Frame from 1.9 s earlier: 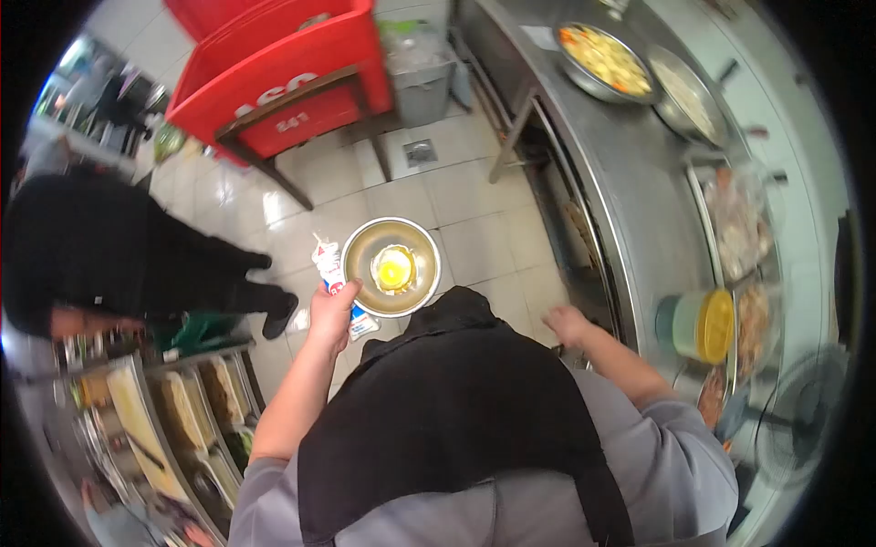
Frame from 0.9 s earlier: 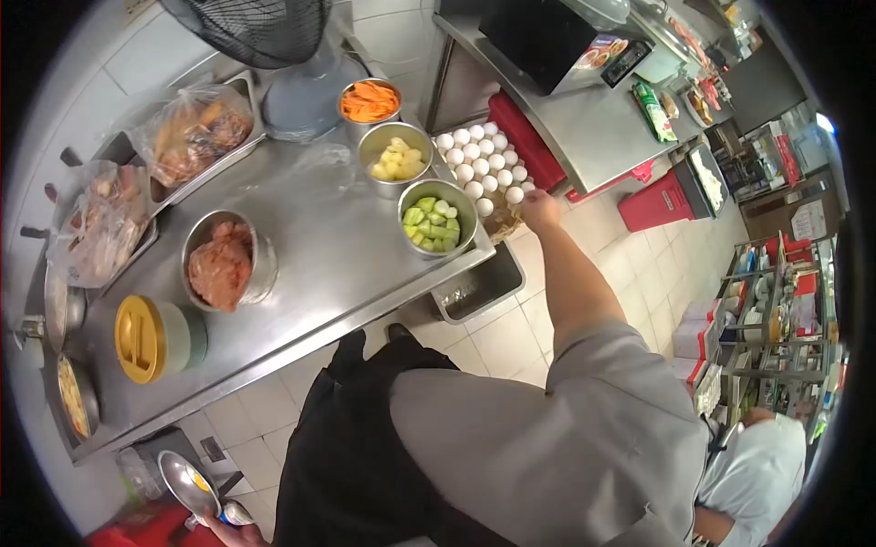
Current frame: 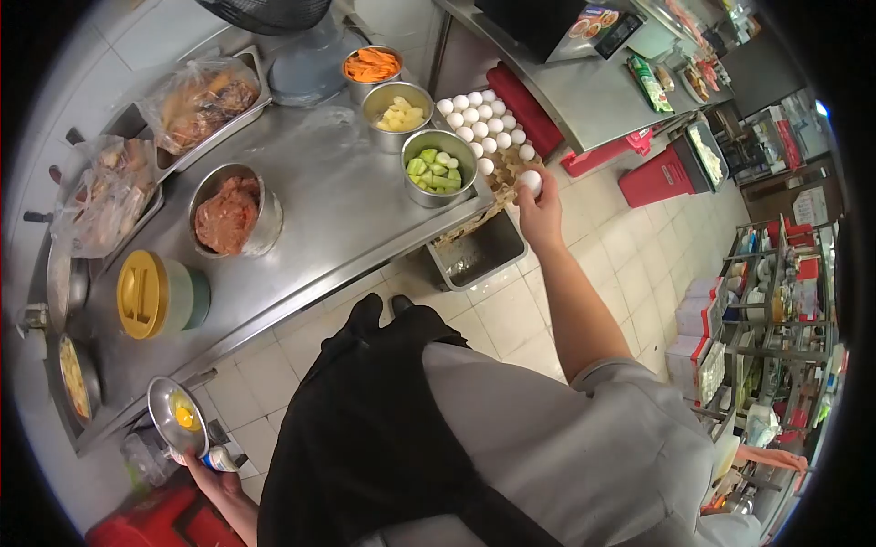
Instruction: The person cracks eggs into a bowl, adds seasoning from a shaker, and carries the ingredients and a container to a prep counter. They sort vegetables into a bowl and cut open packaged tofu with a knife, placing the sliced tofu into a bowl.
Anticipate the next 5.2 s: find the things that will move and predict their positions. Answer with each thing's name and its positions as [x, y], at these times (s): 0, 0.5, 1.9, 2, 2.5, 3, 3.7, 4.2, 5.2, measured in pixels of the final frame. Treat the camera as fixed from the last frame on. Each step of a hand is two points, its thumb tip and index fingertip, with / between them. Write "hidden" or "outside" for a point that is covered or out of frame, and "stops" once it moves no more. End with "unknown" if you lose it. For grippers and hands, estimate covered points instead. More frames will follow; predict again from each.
small steel mixing bowl: [178, 417] [194, 434] [213, 435] [210, 438] [212, 459] [244, 510] [215, 476] [182, 455] [176, 434]
white, red and blue tofu tube: [205, 458] [215, 471] [219, 465] [219, 469] [230, 490] [268, 537] [243, 512] [217, 485] [206, 471]
white egg: [528, 182] [518, 190] [182, 438] [181, 443] [152, 450] [129, 481] hidden hidden hidden
white egg: [485, 165] [485, 165] [485, 165] [485, 165] [485, 165] [485, 165] [485, 165] [485, 165] [529, 172]
left hand: [189, 444]/[191, 437] [202, 460]/[207, 453] [215, 460]/[218, 452] [214, 464]/[216, 455] [226, 485]/[226, 478] [260, 532]/[261, 528] [230, 504]/[233, 494] [195, 473]/[198, 464] [188, 458]/[193, 452]
right hand: [515, 185]/[526, 169] [508, 182]/[513, 175] [193, 455]/[179, 435] [193, 460]/[179, 440] [157, 461]/[151, 447] [129, 483]/[137, 473] [384, 303]/[389, 293] [496, 173]/[504, 172] [518, 173]/[524, 161]

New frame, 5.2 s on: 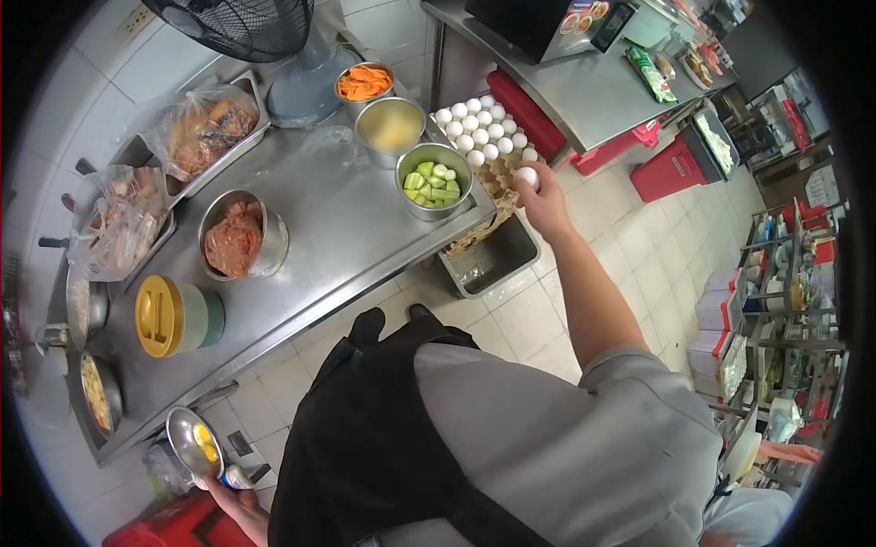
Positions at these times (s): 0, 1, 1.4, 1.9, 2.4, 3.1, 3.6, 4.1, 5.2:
small steel mixing bowl: [194, 444] [226, 435] [226, 461] [213, 491] [211, 524] outside outside outside outside
white, red and blue tofu tube: [223, 479] [235, 472] [237, 488] [232, 515] [234, 546] outside outside outside outside
white egg: [527, 178] [182, 428] [198, 473] [168, 522] hidden hidden hidden hidden hidden
left hand: [206, 467]/[211, 461] [229, 465]/[231, 459] [231, 483]/[234, 478] [224, 511]/[226, 506] [225, 541]/[227, 537] outside outside outside outside
right hand: [516, 180]/[523, 167] [196, 446]/[180, 435] [210, 487]/[201, 475] [181, 534]/[178, 525] unknown

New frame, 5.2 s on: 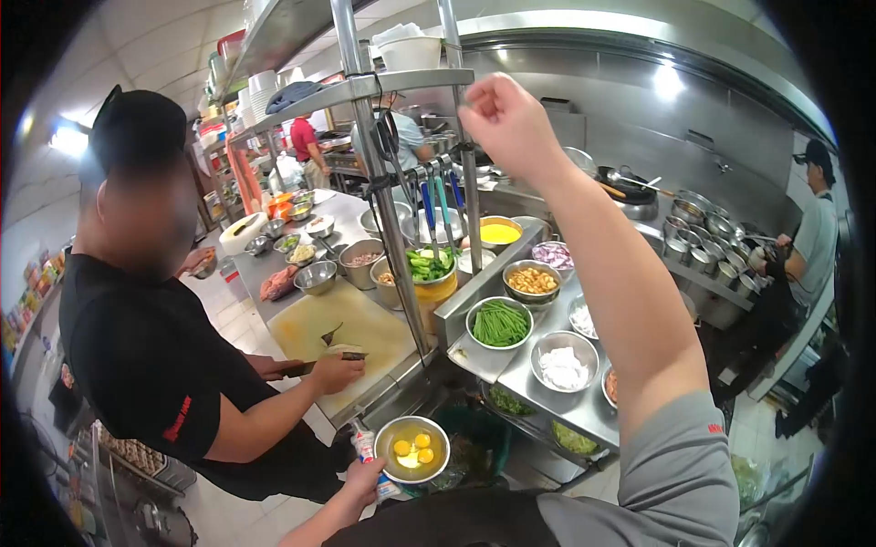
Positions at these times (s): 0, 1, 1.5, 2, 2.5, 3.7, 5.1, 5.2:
small steel mixing bowl: [412, 450] [402, 436] [412, 438] [432, 444] [436, 445] [458, 433] [453, 425] [453, 422]
white, red and blue tofu tube: [371, 458] [365, 447] [374, 448] [393, 452] [397, 452] [417, 441] [414, 431] [412, 428]
clear seasoning shaker: hidden [360, 58] [457, 83] [520, 366] [521, 417] [457, 388] [442, 401] [441, 389]
left hand: [386, 461]/[383, 457] [380, 450]/[373, 450] [387, 448]/[382, 445] [404, 452]/[402, 446] [409, 452]/[405, 447] [431, 441]/[428, 437] [427, 430]/[425, 426] [424, 427]/[421, 424]
right hand: [465, 114]/[472, 101] [345, 65]/[357, 47] [456, 83]/[459, 61] [534, 355]/[505, 351] [531, 402]/[509, 406] [470, 404]/[456, 385] [457, 420]/[441, 403] [453, 414]/[437, 399]

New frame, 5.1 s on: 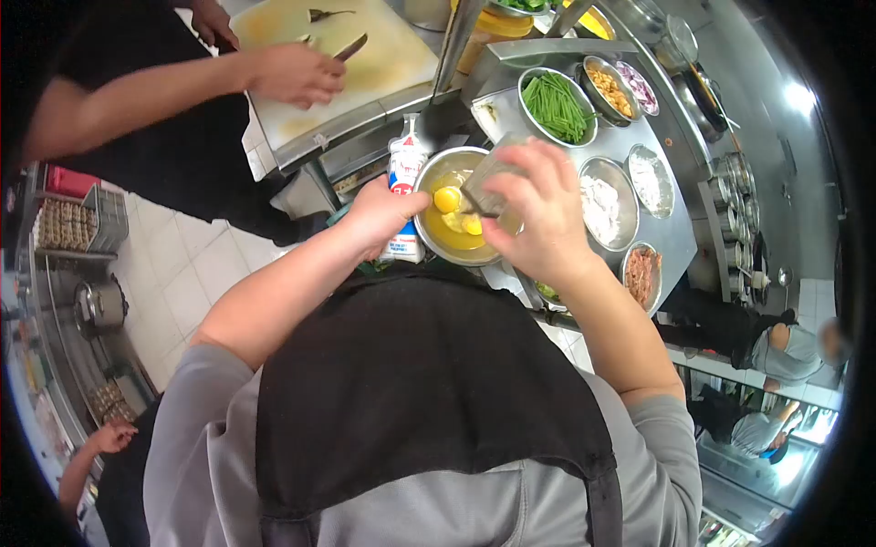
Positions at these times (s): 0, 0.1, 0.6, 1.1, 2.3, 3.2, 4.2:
small steel mixing bowl: [465, 206] [467, 203] [452, 194] [423, 175] [211, 309] [89, 351] [63, 392]
white, red and blue tofu tube: [405, 194] [404, 189] [391, 181] [356, 183] [210, 355] [101, 382] [71, 415]
clear seasoning shaker: [495, 178] [503, 157] [494, 147] [624, 71] hidden hidden hidden
left hand: [428, 200]/[421, 191] [425, 195]/[418, 185] [410, 189]/[403, 181] [378, 186]/[369, 173] [207, 342]/[209, 338] [95, 374]/[98, 372] [66, 408]/[70, 409]
right hand: [500, 215]/[501, 184] [497, 203]/[496, 173] [494, 172]/[504, 134] [659, 56]/[605, 53] unknown

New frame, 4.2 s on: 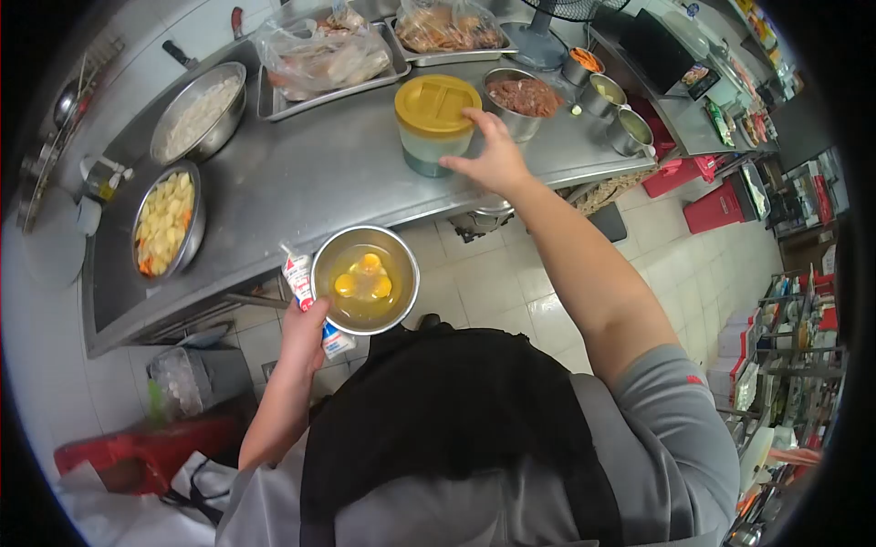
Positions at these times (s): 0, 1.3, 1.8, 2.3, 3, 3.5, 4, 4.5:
small steel mixing bowl: [365, 279] [686, 249] [734, 248] [768, 257] [784, 251] [790, 245] [795, 238] [798, 238]
white, red and blue tofu tube: [313, 302] [646, 245] [719, 231] [762, 240] [779, 239] [786, 233] [792, 230] [796, 230]
plastic pitcher with yellow lid: [435, 123] [766, 311] [801, 331] [806, 341] [815, 314] [815, 301] [818, 290] [822, 289]
left hand: [329, 297]/[327, 284] [656, 239]/[645, 239] [725, 237]/[718, 235] [764, 246]/[761, 246] [781, 243]/[778, 242] [788, 236]/[786, 236] [793, 232]/[791, 233] [797, 232]/[795, 232]
right hand: [448, 161]/[471, 110] [737, 330]/[751, 322] [770, 346]/[779, 352] [784, 361]/[790, 368] [804, 326]/[808, 332] [808, 309]/[812, 315] [813, 293]/[816, 298] [820, 290]/[822, 296]

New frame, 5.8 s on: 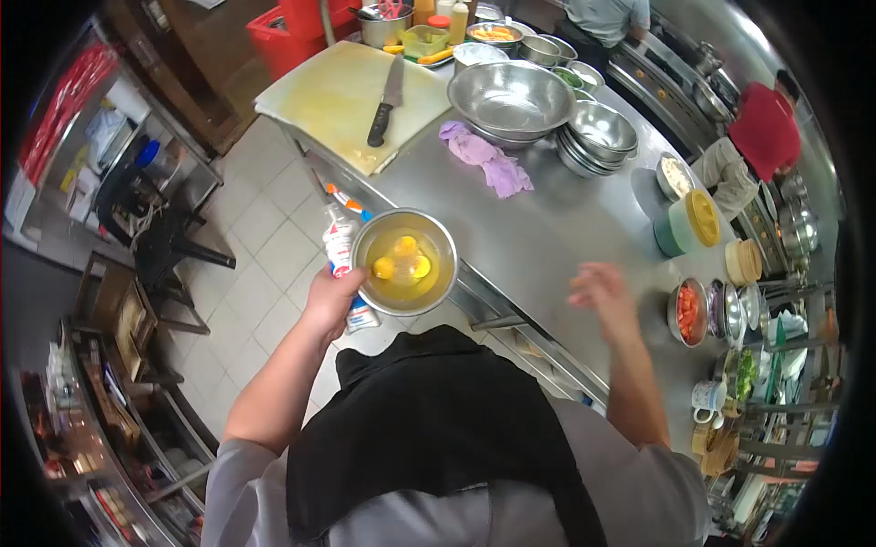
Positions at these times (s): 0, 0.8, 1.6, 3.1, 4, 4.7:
small steel mixing bowl: [404, 261] [491, 221] [569, 213] stops
white, red and blue tofu tube: [348, 268] [429, 209] [439, 166] [422, 172] stops
left hand: [366, 271]/[363, 261] [445, 192]/[440, 198] [410, 166]/[423, 136] [204, 254]/[203, 256] [229, 357]/[224, 354] [226, 336]/[223, 334]
right hand: [588, 273]/[583, 266] [516, 240]/[514, 237] [526, 240]/[530, 244] [371, 268]/[374, 273] [413, 175]/[413, 182] [401, 172]/[402, 179]

